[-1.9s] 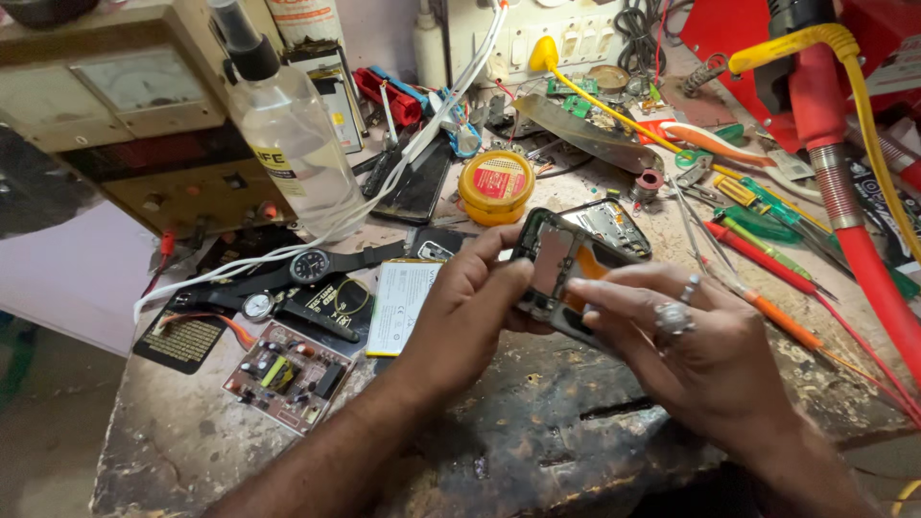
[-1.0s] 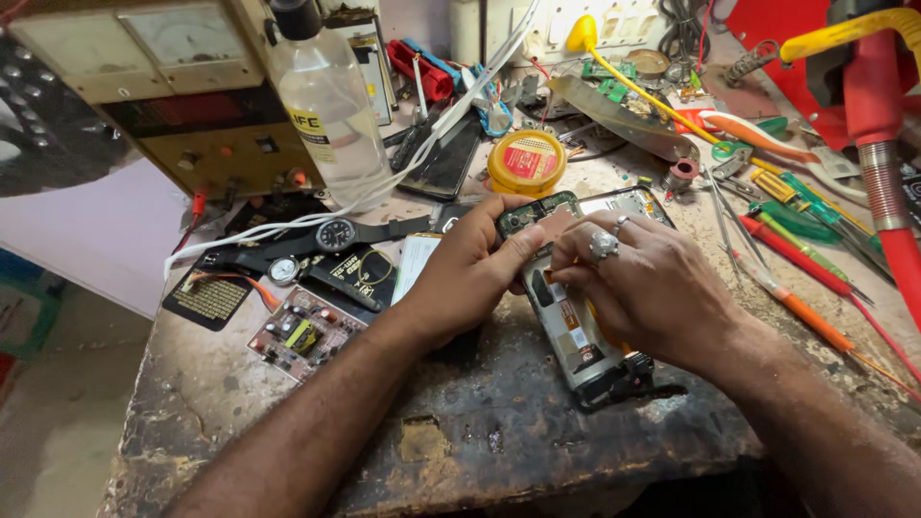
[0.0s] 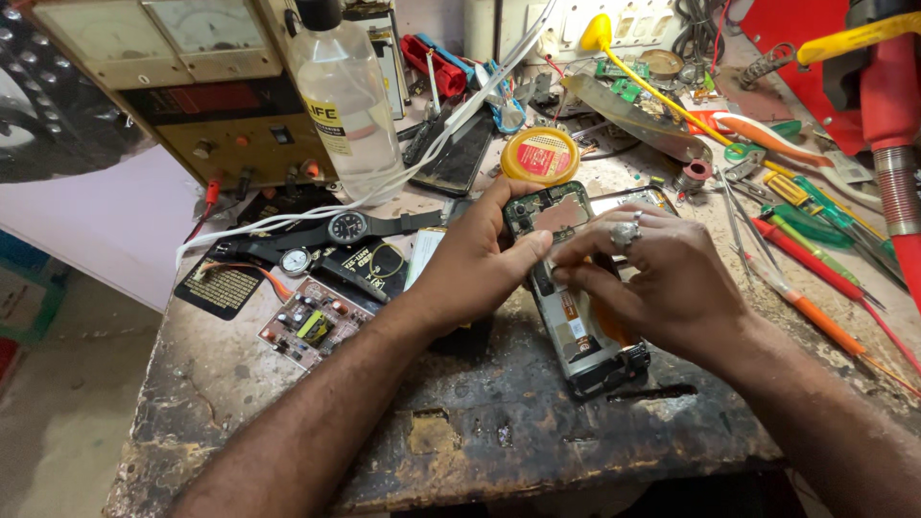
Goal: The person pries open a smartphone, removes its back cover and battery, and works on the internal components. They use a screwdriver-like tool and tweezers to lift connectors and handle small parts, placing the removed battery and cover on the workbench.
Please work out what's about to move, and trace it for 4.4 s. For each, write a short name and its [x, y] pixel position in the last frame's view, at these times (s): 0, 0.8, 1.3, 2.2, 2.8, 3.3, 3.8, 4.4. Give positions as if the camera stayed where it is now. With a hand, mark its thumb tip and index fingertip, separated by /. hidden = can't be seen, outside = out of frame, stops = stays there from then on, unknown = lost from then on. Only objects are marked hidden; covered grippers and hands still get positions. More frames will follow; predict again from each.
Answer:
black smartphone mid-frame: [576, 291] [568, 282] [576, 277] [584, 270] [587, 272] [588, 268] [583, 262] [600, 294]
left hand: [547, 238]/[543, 193] [556, 239]/[538, 185] [566, 279]/[495, 154] [566, 267]/[563, 196] [569, 273]/[564, 197] [572, 267]/[570, 192] [566, 259]/[566, 193] [574, 298]/[578, 239]
right hand: [564, 279]/[560, 249] [595, 349]/[602, 335] [593, 345]/[598, 325] [604, 356]/[616, 342] [618, 326]/[632, 307] [624, 358]/[640, 359] [662, 369]/[678, 355] [675, 446]/[703, 418]

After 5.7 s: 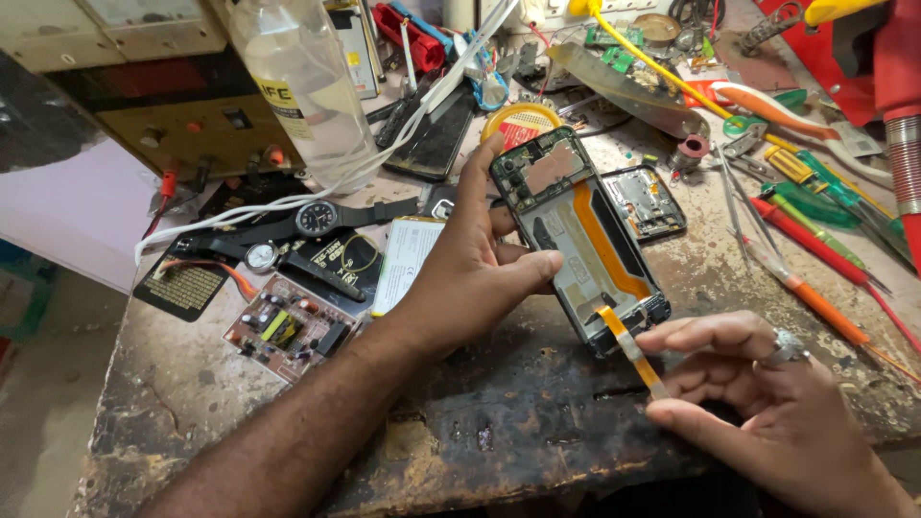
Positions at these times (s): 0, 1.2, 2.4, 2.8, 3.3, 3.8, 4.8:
black smartphone mid-frame: [580, 242] [586, 255] [595, 285] [595, 275] [634, 255] [626, 268] [624, 274]
phone display panel with flex cable: hidden hidden hidden hidden [608, 247] [600, 260] [608, 273]
left hand: [547, 259]/[493, 140] [556, 271]/[510, 142] [566, 291]/[524, 171] [573, 284]/[558, 176] [620, 314]/[579, 173] [644, 376]/[570, 185] [624, 353]/[580, 183]
right hand: [668, 412]/[673, 352] [676, 429]/[668, 352] [654, 411]/[678, 317] [650, 403]/[629, 350] [632, 380]/[649, 319] [618, 393]/[632, 337] [624, 429]/[649, 330]

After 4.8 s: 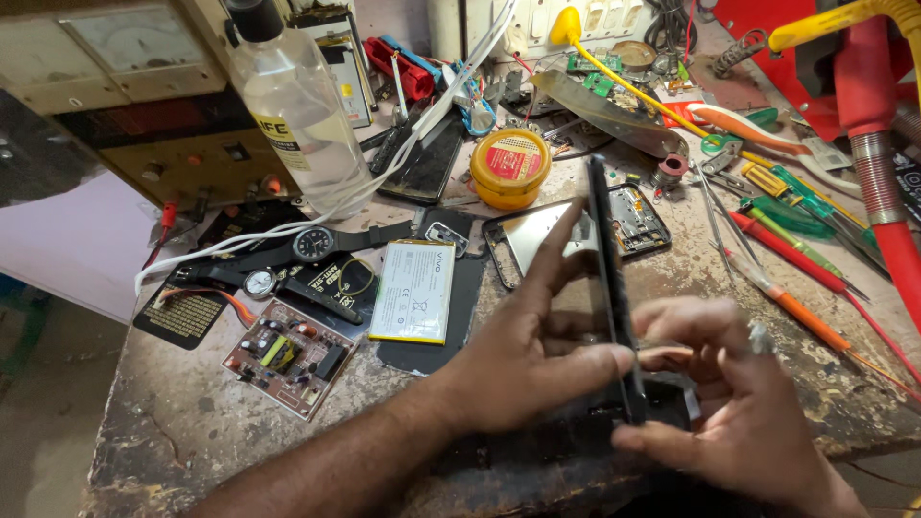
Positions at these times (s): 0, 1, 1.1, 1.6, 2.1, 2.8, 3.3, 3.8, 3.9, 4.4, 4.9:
black smartphone mid-frame: [616, 288] [626, 270] [640, 263] [649, 252] [652, 253] [705, 266] [726, 347] [690, 325] [684, 332] stops
phone display panel with flex cable: [600, 288] [570, 278] [560, 280] [538, 260] [534, 260] [516, 235] [487, 211] [407, 158] [378, 150] [450, 185] [591, 277]
small black phone speaker module: hidden hidden hidden [643, 404] [643, 404] [643, 404] [643, 404] [643, 404] [632, 399] [647, 220] [645, 219]
left hand: [619, 367]/[569, 201] [579, 353]/[547, 202] [564, 341]/[555, 208] [526, 279]/[549, 234] [526, 268]/[551, 231] [507, 241]/[534, 209] [469, 213]/[488, 179] [390, 172]/[405, 136] [364, 156]/[377, 114] [432, 188]/[446, 155] [549, 268]/[576, 243]
right hand: [624, 443]/[643, 343] [669, 391]/[672, 251] [678, 377]/[674, 257] [678, 349]/[682, 262] [676, 347]/[682, 258] [742, 355]/[741, 274] [824, 387]/[802, 315] [705, 385]/[707, 352] [667, 429]/[662, 390] [650, 233]/[662, 223] [687, 237]/[675, 180]

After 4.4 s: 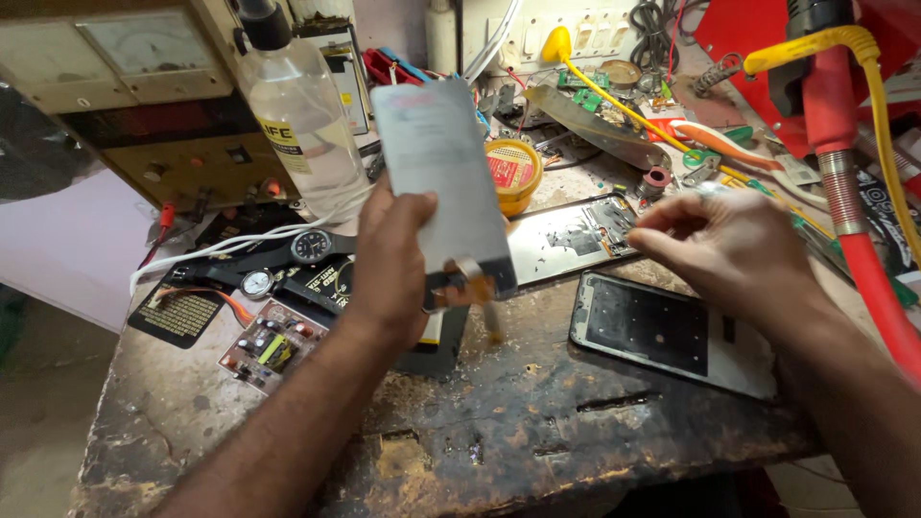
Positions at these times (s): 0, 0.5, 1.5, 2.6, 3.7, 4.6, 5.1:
phone display panel with flex cable: [443, 193] [579, 284] [660, 314] [687, 301] [735, 355] hidden hidden
left hand: [426, 195]/[440, 163] [539, 275]/[565, 251] [572, 303]/[585, 224] [549, 263]/[558, 248] [599, 373]/[601, 305] [481, 194]/[497, 182] [541, 251]/[527, 210]
right hand: [636, 243]/[647, 234] [671, 246]/[659, 192] [744, 347]/[769, 301] [754, 356]/[778, 311] [812, 384]/[833, 354] [613, 494]/[611, 467] [609, 452]/[608, 444]

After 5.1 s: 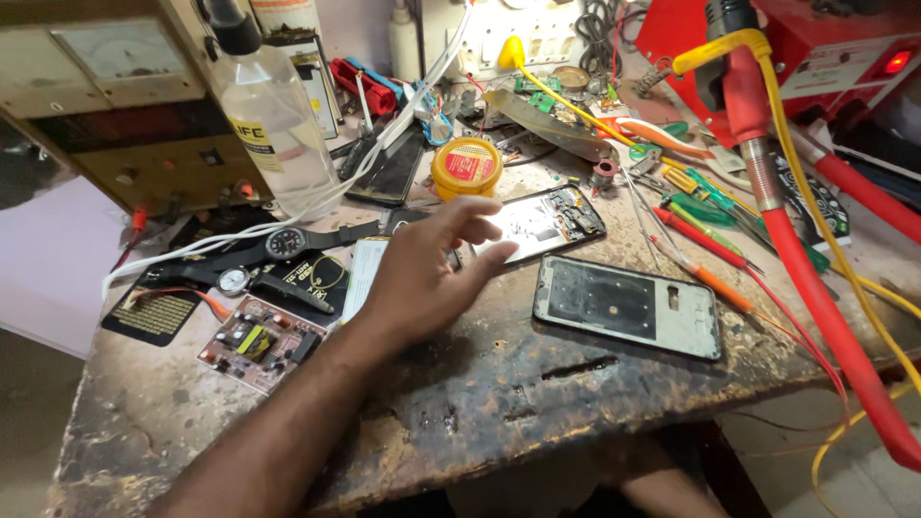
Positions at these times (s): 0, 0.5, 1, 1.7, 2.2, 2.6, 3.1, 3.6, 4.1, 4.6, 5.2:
black smartphone mid-frame: [627, 308] [627, 308] [565, 309] [583, 306] [562, 308] [553, 322] [549, 332] [552, 333] [554, 334] [559, 334] [563, 334]
metal tweezers: [648, 219] [648, 219] [648, 219] [683, 185] [809, 328] [790, 391] [783, 374] [774, 381] [760, 370] [761, 327] [739, 296]
left hand: [510, 246]/[496, 209] [526, 294]/[524, 250] [488, 280]/[474, 249] [571, 408]/[551, 291] [637, 388]/[625, 306] [635, 391]/[619, 321] [648, 401]/[618, 326] [644, 400]/[628, 317] [647, 403]/[630, 323] [653, 397]/[625, 302] [661, 389]/[628, 285]
right hand: [589, 444]/[587, 436] [695, 397]/[708, 360] [635, 354]/[641, 332] [703, 233]/[714, 204] [763, 340]/[786, 322] [703, 392]/[753, 369] [703, 391]/[752, 369] [705, 389]/[755, 369] [694, 377]/[733, 370] [687, 350]/[720, 322] [677, 326]/[710, 292]

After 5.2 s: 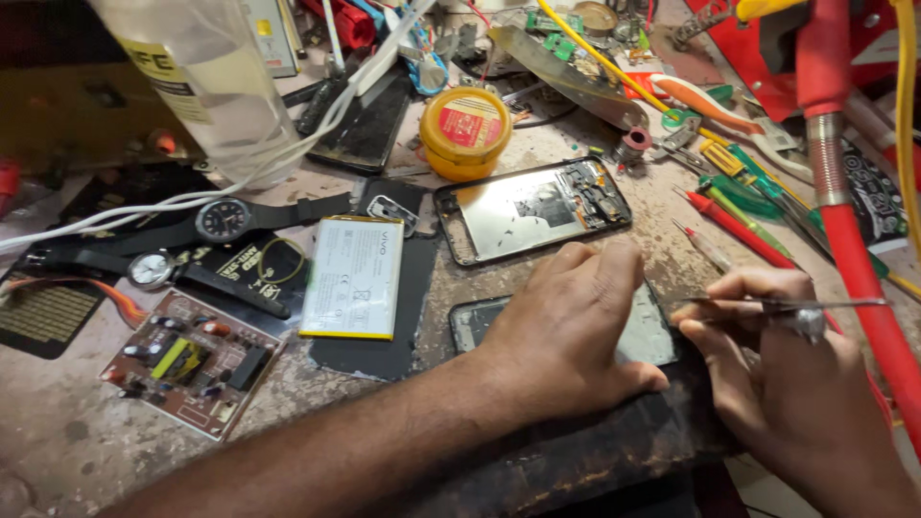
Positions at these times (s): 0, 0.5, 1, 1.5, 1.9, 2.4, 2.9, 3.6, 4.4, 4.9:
black smartphone mid-frame: [564, 331] [564, 329] [565, 324] [561, 324] [555, 323] [555, 323] [509, 325] [550, 333] [555, 327] [551, 324]
metal tweezers: [777, 305] [742, 243] [749, 256] [753, 232] [785, 298] [809, 321] [816, 334] [793, 325] [730, 228] [727, 225]
left hand: [657, 384]/[633, 272] [659, 381]/[632, 270] [657, 377]/[620, 259] [649, 379]/[619, 257] [644, 376]/[625, 261] [642, 377]/[624, 255] [688, 361]/[665, 333] [664, 390]/[634, 310] [652, 375]/[624, 291] [649, 371]/[618, 287]
right hand: [678, 315]/[718, 281] [666, 280]/[709, 245] [667, 274]/[703, 250] [659, 262]/[695, 236] [687, 325]/[718, 296] [707, 343]/[712, 324] [724, 343]/[774, 320] [693, 352]/[726, 310] [656, 264]/[675, 232] [645, 258]/[671, 233]

